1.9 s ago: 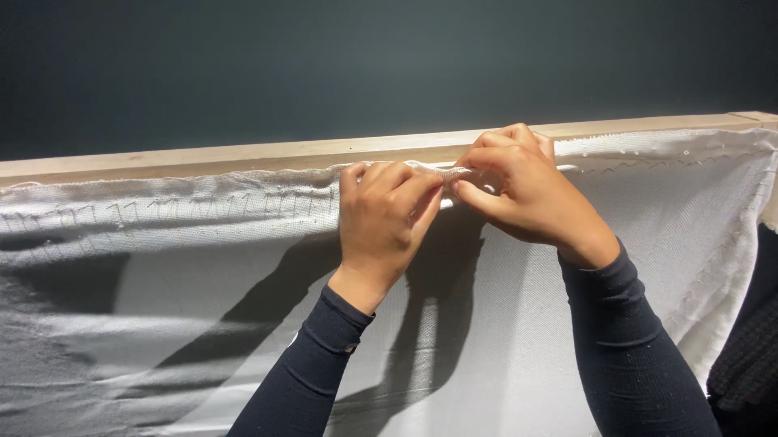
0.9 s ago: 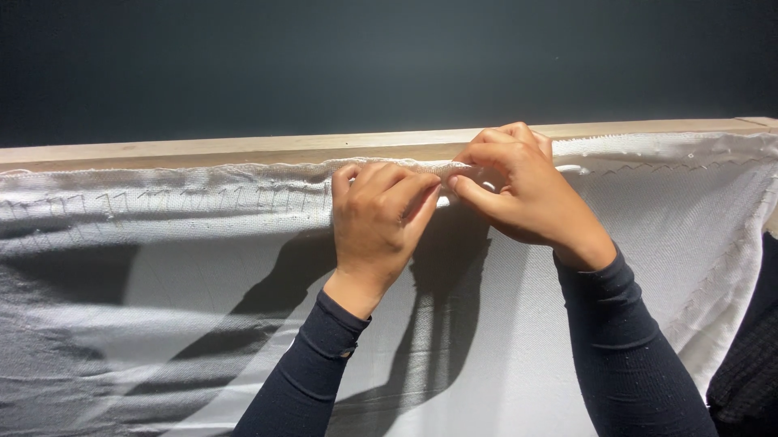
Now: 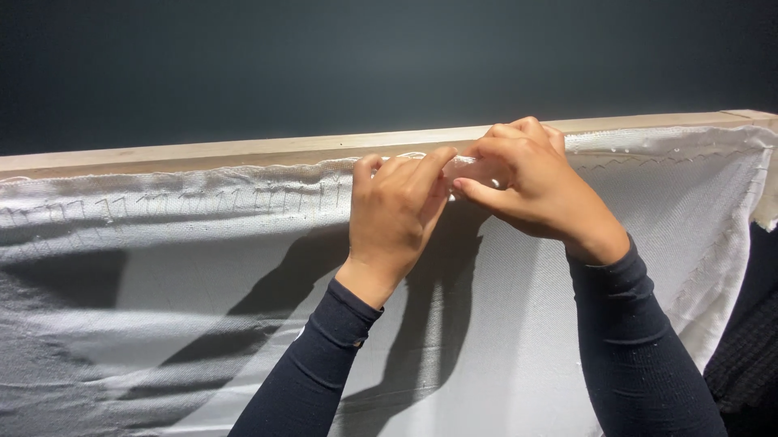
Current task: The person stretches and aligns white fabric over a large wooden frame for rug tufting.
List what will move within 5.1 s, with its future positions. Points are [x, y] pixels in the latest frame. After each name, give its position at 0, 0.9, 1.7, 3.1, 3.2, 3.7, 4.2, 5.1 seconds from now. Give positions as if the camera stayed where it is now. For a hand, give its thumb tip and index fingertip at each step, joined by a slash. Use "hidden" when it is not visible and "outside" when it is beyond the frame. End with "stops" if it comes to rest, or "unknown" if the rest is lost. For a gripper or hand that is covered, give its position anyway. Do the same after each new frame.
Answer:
left hand: [448, 183]/[452, 152] [445, 183]/[447, 165] [452, 190]/[454, 172] [453, 190]/[450, 170] [453, 191]/[454, 167] [453, 183]/[460, 160] [454, 180]/[459, 165] [454, 181]/[457, 174]
right hand: [460, 190]/[464, 162] [468, 185]/[470, 174] [466, 191]/[476, 165] [474, 186]/[484, 175] [469, 180]/[484, 167] [480, 190]/[495, 163] [497, 183]/[508, 159] [740, 156]/[758, 132]

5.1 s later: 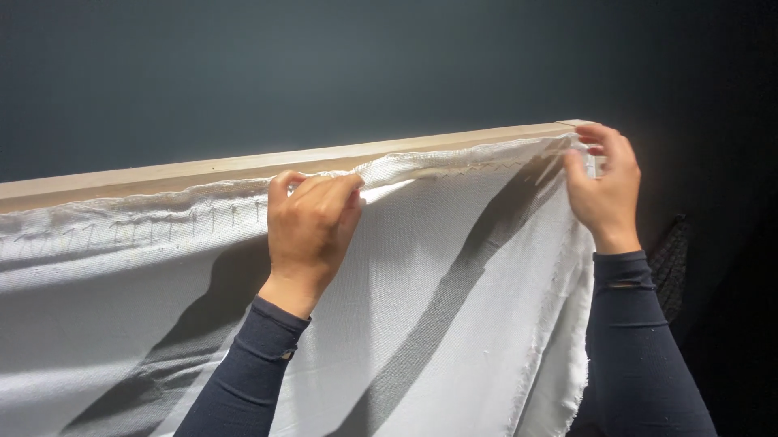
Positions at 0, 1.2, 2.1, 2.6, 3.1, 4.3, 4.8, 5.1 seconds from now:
left hand: [357, 191]/[359, 184] [365, 195]/[365, 191] [357, 190]/[356, 189] [360, 191]/[361, 183] [363, 191]/[363, 175] [367, 187]/[367, 159] stops
right hand: [574, 149]/[583, 129] [512, 172]/[510, 173] [418, 204]/[428, 185] [405, 213]/[436, 205] [405, 172]/[408, 165] [381, 188]/[385, 180] [397, 191]/[401, 183] [400, 186]/[407, 186]

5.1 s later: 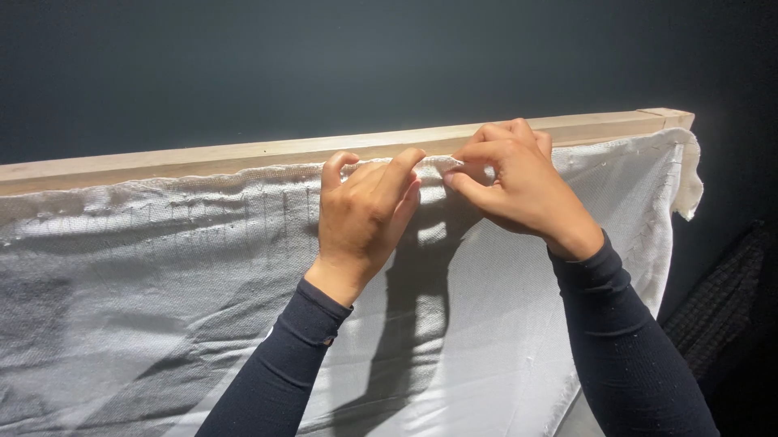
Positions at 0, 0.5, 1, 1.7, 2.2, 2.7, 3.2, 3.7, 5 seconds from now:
white tufting fabric: [360, 306] [361, 305] [363, 307] [370, 307] [371, 306] [372, 307] [373, 309] [379, 311] [385, 309]
left hand: [416, 181]/[419, 152] [418, 181]/[423, 149] [423, 184]/[426, 145] [434, 176]/[441, 144] [436, 177]/[443, 146] [436, 178]/[443, 149] [445, 181]/[451, 146] [457, 176]/[466, 147] [465, 180]/[471, 136]
right hand: [447, 181]/[455, 181] [447, 182]/[455, 176] [438, 178]/[450, 163] [461, 184]/[467, 171] [463, 179]/[468, 167] [462, 179]/[467, 169] [457, 173]/[469, 161] [480, 181]/[493, 160] [476, 179]/[487, 156]

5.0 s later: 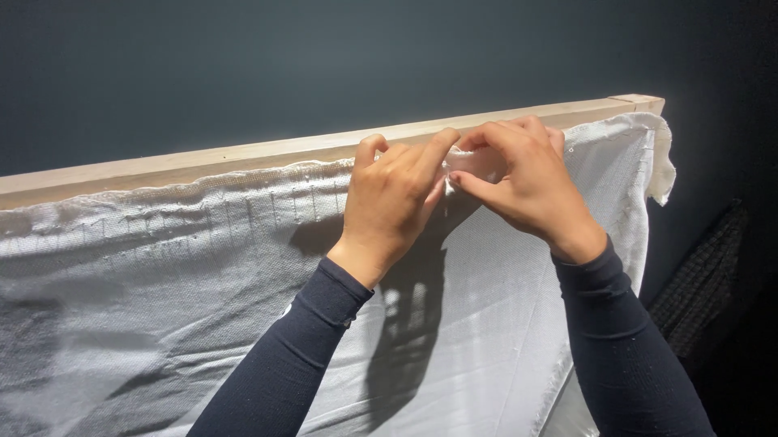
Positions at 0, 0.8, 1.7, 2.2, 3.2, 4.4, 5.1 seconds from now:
left hand: [446, 174]/[453, 130] [454, 164]/[462, 132] [451, 162]/[471, 129] [455, 160]/[475, 126] [460, 159]/[481, 126] [463, 155]/[491, 122] [464, 156]/[492, 122]
right hand: [457, 174]/[467, 150] [474, 170]/[475, 161] [478, 173]/[482, 146] [479, 168]/[489, 165] [480, 164]/[489, 168] [490, 168]/[508, 164] [496, 166]/[506, 170]

